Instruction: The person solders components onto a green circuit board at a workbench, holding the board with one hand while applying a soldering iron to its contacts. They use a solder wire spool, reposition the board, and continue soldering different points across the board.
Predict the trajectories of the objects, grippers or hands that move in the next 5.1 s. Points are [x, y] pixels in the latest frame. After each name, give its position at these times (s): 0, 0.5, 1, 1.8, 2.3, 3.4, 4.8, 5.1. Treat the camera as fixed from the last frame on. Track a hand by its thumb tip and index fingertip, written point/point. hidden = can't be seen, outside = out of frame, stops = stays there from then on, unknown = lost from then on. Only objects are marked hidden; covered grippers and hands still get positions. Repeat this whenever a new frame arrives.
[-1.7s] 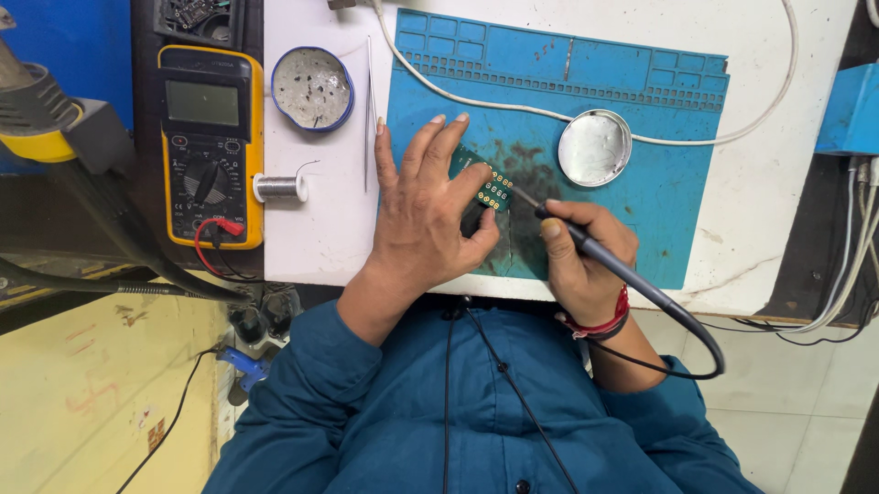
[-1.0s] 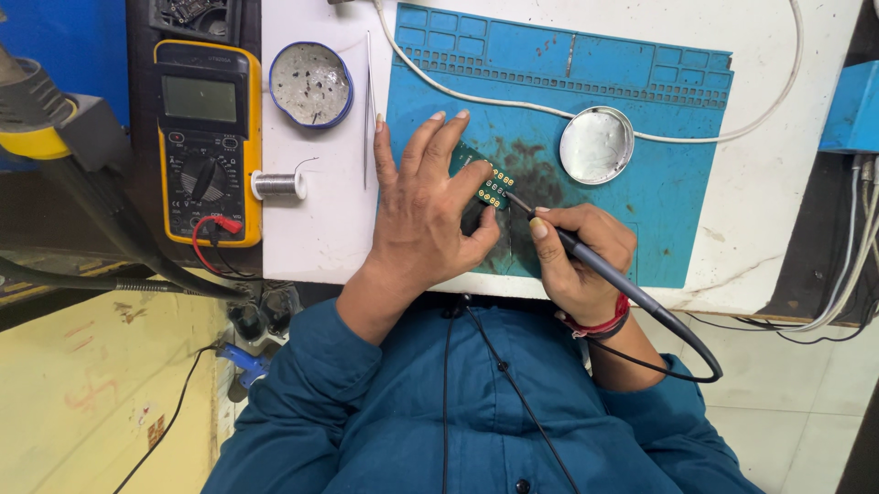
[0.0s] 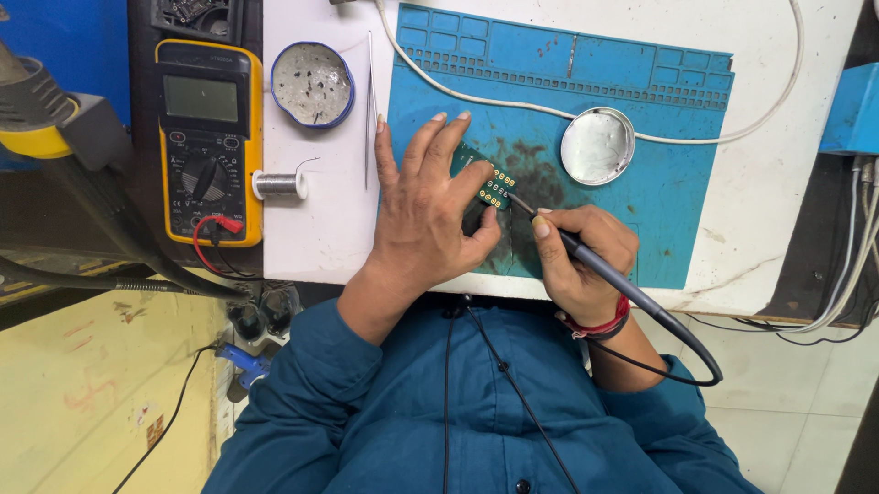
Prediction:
grey soldering iron: [591, 258] [701, 236] [769, 197] [601, 261] stops
right hand: [539, 218]/[545, 218] [673, 174]/[681, 163] [715, 153]/[714, 160] [551, 216]/[559, 209] [546, 219]/[556, 217] [543, 217]/[553, 214] [555, 216]/[566, 210] [549, 222]/[561, 219]

